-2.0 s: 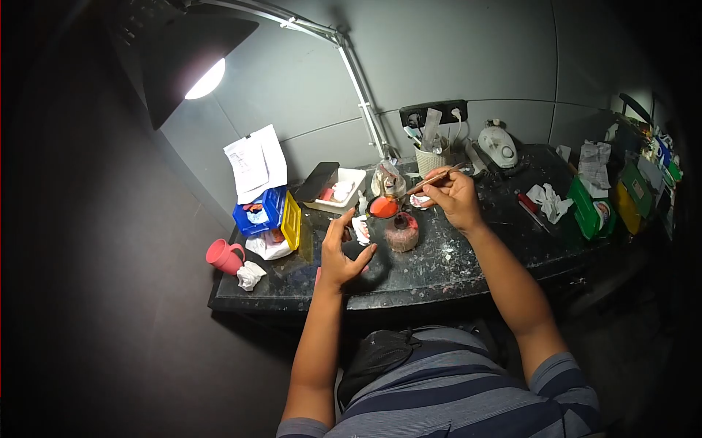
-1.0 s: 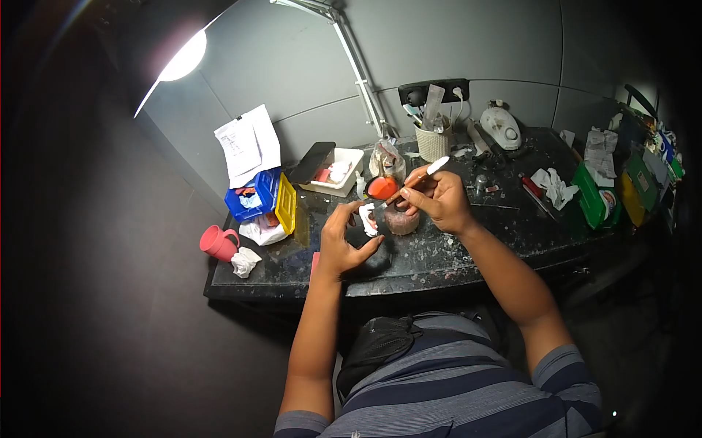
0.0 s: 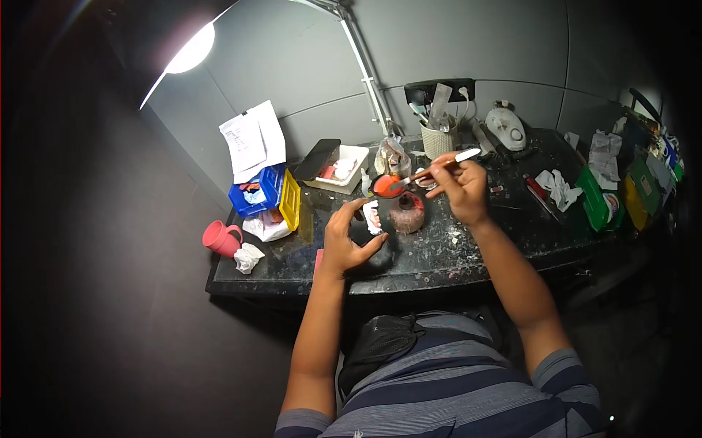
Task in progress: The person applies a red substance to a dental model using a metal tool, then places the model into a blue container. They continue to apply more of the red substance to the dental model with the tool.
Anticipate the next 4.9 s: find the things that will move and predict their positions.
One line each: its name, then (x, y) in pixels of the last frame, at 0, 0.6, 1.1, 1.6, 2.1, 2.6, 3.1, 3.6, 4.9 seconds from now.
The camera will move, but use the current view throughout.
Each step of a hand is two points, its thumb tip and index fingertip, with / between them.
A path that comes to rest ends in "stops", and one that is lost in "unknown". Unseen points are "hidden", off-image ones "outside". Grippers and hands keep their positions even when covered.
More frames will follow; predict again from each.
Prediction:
metal wax knife with wooden handle: (435, 169) (432, 181) (421, 194) (419, 195) (440, 172) (425, 195) (423, 195) (423, 199) (439, 175)
right hand: (432, 171)/(431, 166) (433, 181)/(428, 173) (417, 203)/(414, 196) (417, 203)/(414, 198) (439, 175)/(436, 171) (421, 200)/(421, 197) (419, 200)/(418, 197) (420, 204)/(419, 204) (438, 177)/(436, 175)

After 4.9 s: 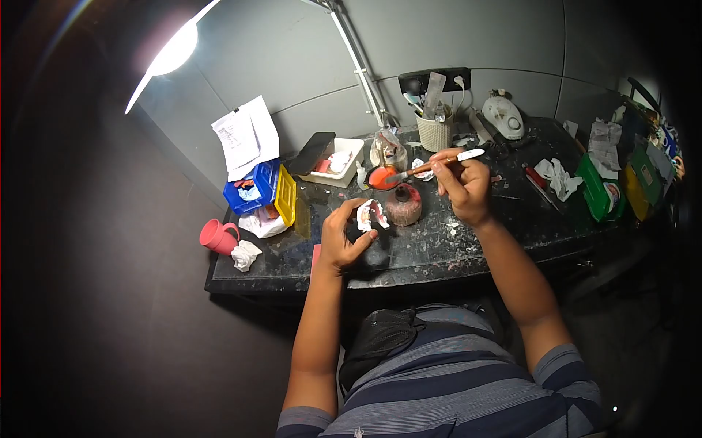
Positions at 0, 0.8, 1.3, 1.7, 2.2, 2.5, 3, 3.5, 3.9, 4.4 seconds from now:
metal wax knife with wooden handle: (434, 165) (409, 194) (436, 163) (419, 183) (413, 190) (414, 190) (414, 190) (414, 190) (413, 191) (429, 173)
right hand: (434, 168)/(431, 166) (410, 197)/(407, 197) (436, 164)/(432, 162) (420, 184)/(417, 182) (413, 195)/(409, 193) (413, 195)/(410, 193) (413, 195)/(410, 192) (414, 193)/(409, 192) (413, 195)/(408, 193) (427, 173)/(425, 175)

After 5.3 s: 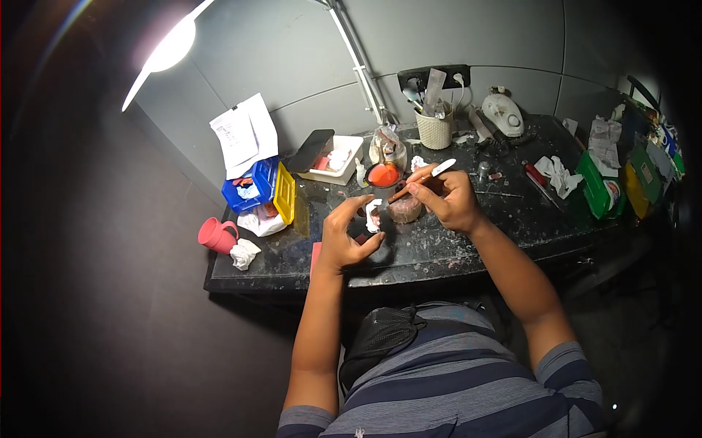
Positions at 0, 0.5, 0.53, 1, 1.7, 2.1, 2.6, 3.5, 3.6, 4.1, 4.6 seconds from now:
white dental model with pink wax: (373, 216) (372, 215) (372, 214) (369, 213) (360, 214) (359, 214) (363, 215) (367, 214) stops
metal wax knife with wooden handle: (416, 185) (431, 173) (436, 169) (461, 149) (449, 156) (449, 157) (456, 158) (443, 161) (441, 163) (431, 171) (412, 189)
right hand: (414, 189)/(411, 185) (430, 174)/(427, 176) (435, 168)/(432, 170) (439, 155)/(438, 161) (438, 157)/(442, 164) (439, 158)/(443, 165) (443, 158)/(445, 165) (439, 161)/(439, 164) (438, 162)/(437, 164) (433, 173)/(428, 168) (414, 194)/(409, 191)

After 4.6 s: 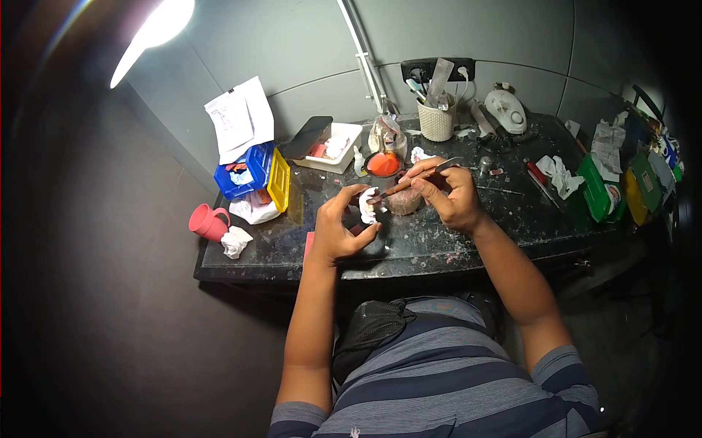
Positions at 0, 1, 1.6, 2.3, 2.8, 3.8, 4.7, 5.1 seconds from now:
metal wax knife with wooden handle: (415, 180) (417, 182) (433, 165) (440, 156) (441, 154) (424, 174) (444, 153) (441, 154)
right hand: (417, 185)/(411, 181) (418, 184)/(412, 184) (437, 165)/(433, 164) (443, 156)/(438, 153) (442, 154)/(438, 151) (419, 178)/(417, 176) (446, 153)/(443, 150) (442, 154)/(439, 151)

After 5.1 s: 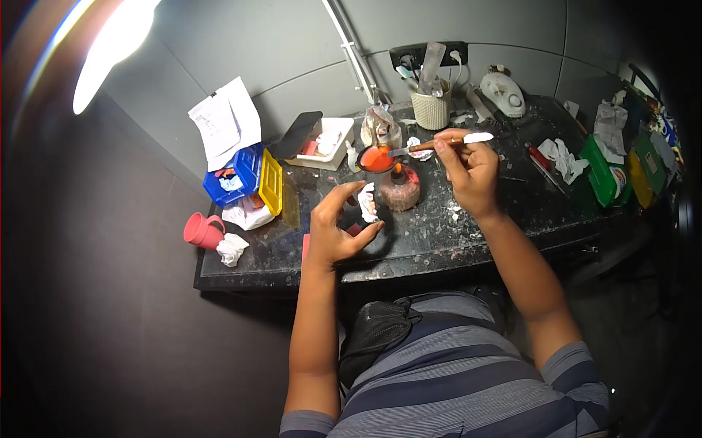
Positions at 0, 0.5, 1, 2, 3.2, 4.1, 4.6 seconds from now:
metal wax knife with wooden handle: (439, 145) (436, 146) (425, 161) (419, 172) (440, 150) (456, 146) (459, 145)
right hand: (439, 145)/(436, 141) (436, 149)/(434, 143) (423, 165)/(420, 160) (417, 174)/(415, 170) (443, 145)/(443, 149) (448, 142)/(449, 147) (450, 143)/(451, 148)

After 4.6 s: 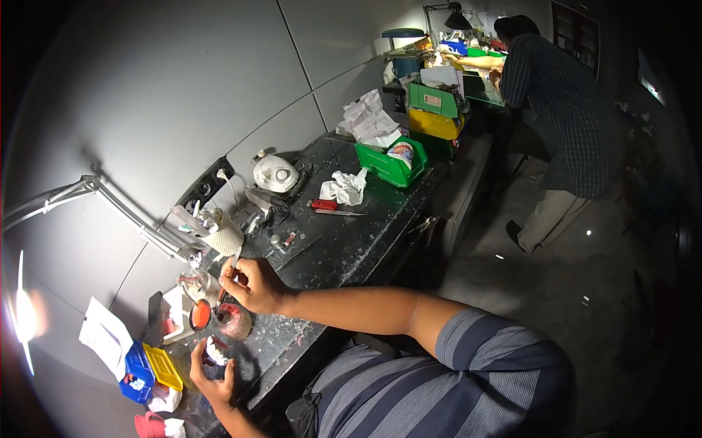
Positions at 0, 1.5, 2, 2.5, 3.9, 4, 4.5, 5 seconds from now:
white dental model with pink wax: (217, 351) (196, 355) (197, 354) (204, 356) (200, 356) (200, 356) (204, 366) (215, 369)
metal wax knife with wooden handle: (229, 274) (225, 284) (227, 282) (217, 316) (220, 299) (219, 301) (223, 293) (221, 332)
left hand: (231, 361)/(204, 342) (176, 358)/(194, 344) (218, 373)/(192, 337) (225, 374)/(198, 336) (211, 374)/(193, 337) (211, 376)/(192, 337) (189, 373)/(199, 337) (178, 357)/(222, 350)
right hand: (221, 278)/(227, 280) (222, 278)/(227, 281) (223, 280)/(228, 282) (218, 315)/(215, 314) (219, 296)/(218, 296) (219, 297)/(218, 298) (222, 286)/(221, 288) (223, 337)/(222, 337)

